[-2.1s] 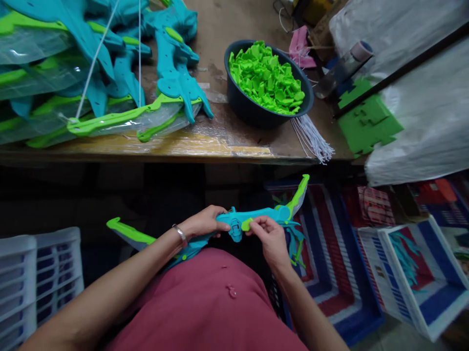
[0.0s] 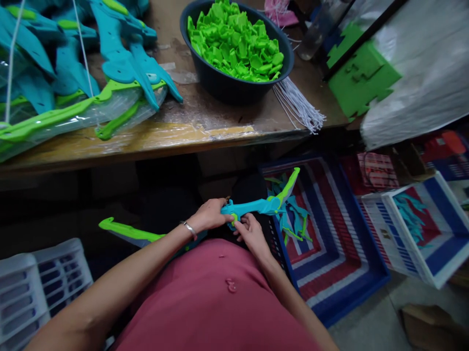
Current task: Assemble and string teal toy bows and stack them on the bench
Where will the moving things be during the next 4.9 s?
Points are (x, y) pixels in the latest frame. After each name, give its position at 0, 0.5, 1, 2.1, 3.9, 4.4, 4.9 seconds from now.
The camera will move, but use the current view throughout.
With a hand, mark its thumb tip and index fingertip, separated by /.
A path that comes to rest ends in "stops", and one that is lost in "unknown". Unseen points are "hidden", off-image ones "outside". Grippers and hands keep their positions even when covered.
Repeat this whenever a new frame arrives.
teal and green toy bow: (232, 213) (230, 212) (231, 214) (219, 221) hidden (217, 223) (219, 224)
left hand: (233, 218)/(228, 212) (230, 214)/(227, 211) (225, 228)/(233, 204) (215, 236)/(220, 230) unknown
right hand: (233, 221)/(237, 220) (231, 215)/(235, 224) (273, 75)/(264, 75) (249, 74)/(254, 73) (229, 235)/(220, 237) (227, 235)/(218, 234) (222, 228)/(220, 220)

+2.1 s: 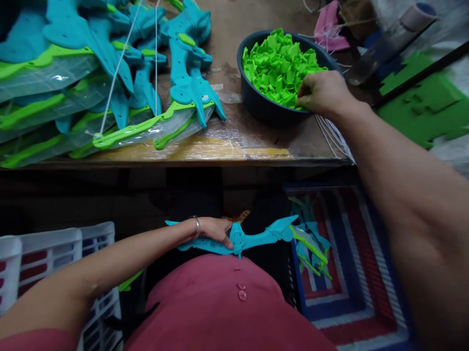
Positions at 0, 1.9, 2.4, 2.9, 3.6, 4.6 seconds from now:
right hand: (291, 98)/(296, 97) (246, 256)/(237, 255) (245, 255)/(236, 252) (239, 245)/(238, 236) (238, 252)/(238, 242) (236, 251)/(235, 238)

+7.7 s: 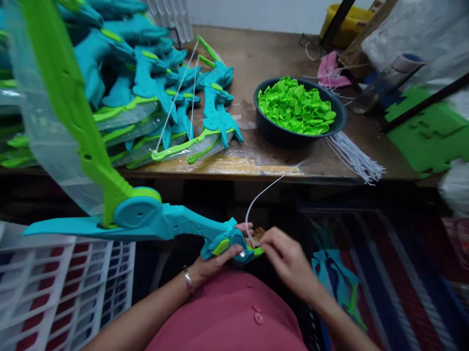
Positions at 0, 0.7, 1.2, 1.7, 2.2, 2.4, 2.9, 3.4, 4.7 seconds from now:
teal and green toy bow: (220, 240) (220, 259) (207, 243) (200, 228) (215, 244) (216, 240) (203, 228) (198, 233) (202, 233)
small green plastic cap: (221, 247) (220, 269) (207, 251) (198, 232) (215, 250) (216, 246) (202, 232) (197, 237) (201, 238)
white bow string: (253, 202) (265, 213) (290, 223) (440, 247) (294, 240) (288, 242) (283, 234) (289, 233) (293, 236)
left hand: (242, 247)/(249, 227) (251, 264)/(251, 256) (234, 242)/(234, 236) (226, 226)/(223, 212) (242, 244)/(239, 228) (242, 238)/(239, 223) (228, 227)/(223, 213) (229, 230)/(223, 217) (233, 229)/(227, 218)
right hand: (263, 240)/(260, 248) (268, 199)/(259, 196) (345, 182)/(349, 180) (438, 257)/(439, 246) (302, 246)/(297, 246) (294, 250)/(290, 252) (292, 238)/(285, 239) (295, 236)/(289, 236) (300, 239)/(294, 240)

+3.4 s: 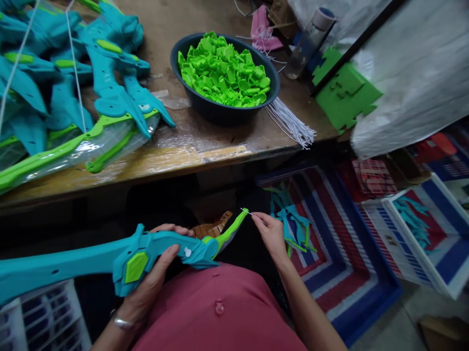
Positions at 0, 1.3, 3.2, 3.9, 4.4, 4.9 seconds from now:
teal and green toy bow: (136, 261) (138, 261) (207, 284) outside hidden hidden
small green plastic cap: (136, 267) (138, 268) (208, 294) hidden hidden hidden
white bow string: (250, 214) (254, 214) (279, 217) (123, 344) outside (229, 327)
left hand: (178, 240)/(171, 226) (182, 239)/(175, 227) outside/(68, 235) outside/(151, 319) unknown
right hand: (255, 215)/(250, 216) (260, 215)/(256, 217) (284, 221)/(281, 220) (153, 315)/(113, 338) (139, 327)/outside (145, 296)/(106, 291)

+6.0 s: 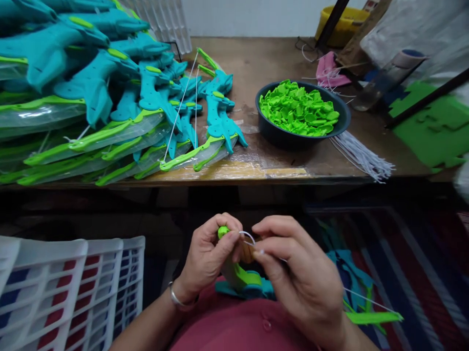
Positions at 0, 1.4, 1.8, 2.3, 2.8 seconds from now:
teal and green toy bow: (270, 291) (266, 280) (268, 280) (265, 279) (264, 278)
white bow string: (352, 293) (326, 273) (332, 277) stops
right hand: (262, 246)/(256, 252) (250, 234)/(243, 237) (250, 233)/(248, 233) (251, 230)/(247, 237) (259, 231)/(257, 240)

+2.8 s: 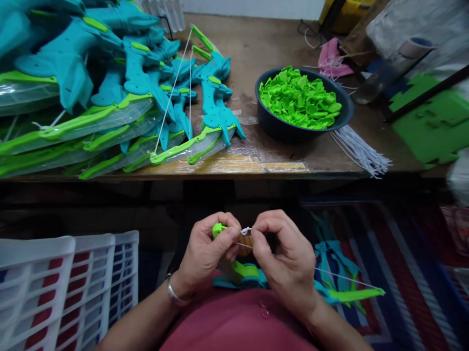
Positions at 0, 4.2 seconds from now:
left hand: (238, 228)/(235, 238) (405, 143)/(324, 112)
right hand: (258, 230)/(256, 239) (269, 307)/(242, 214)

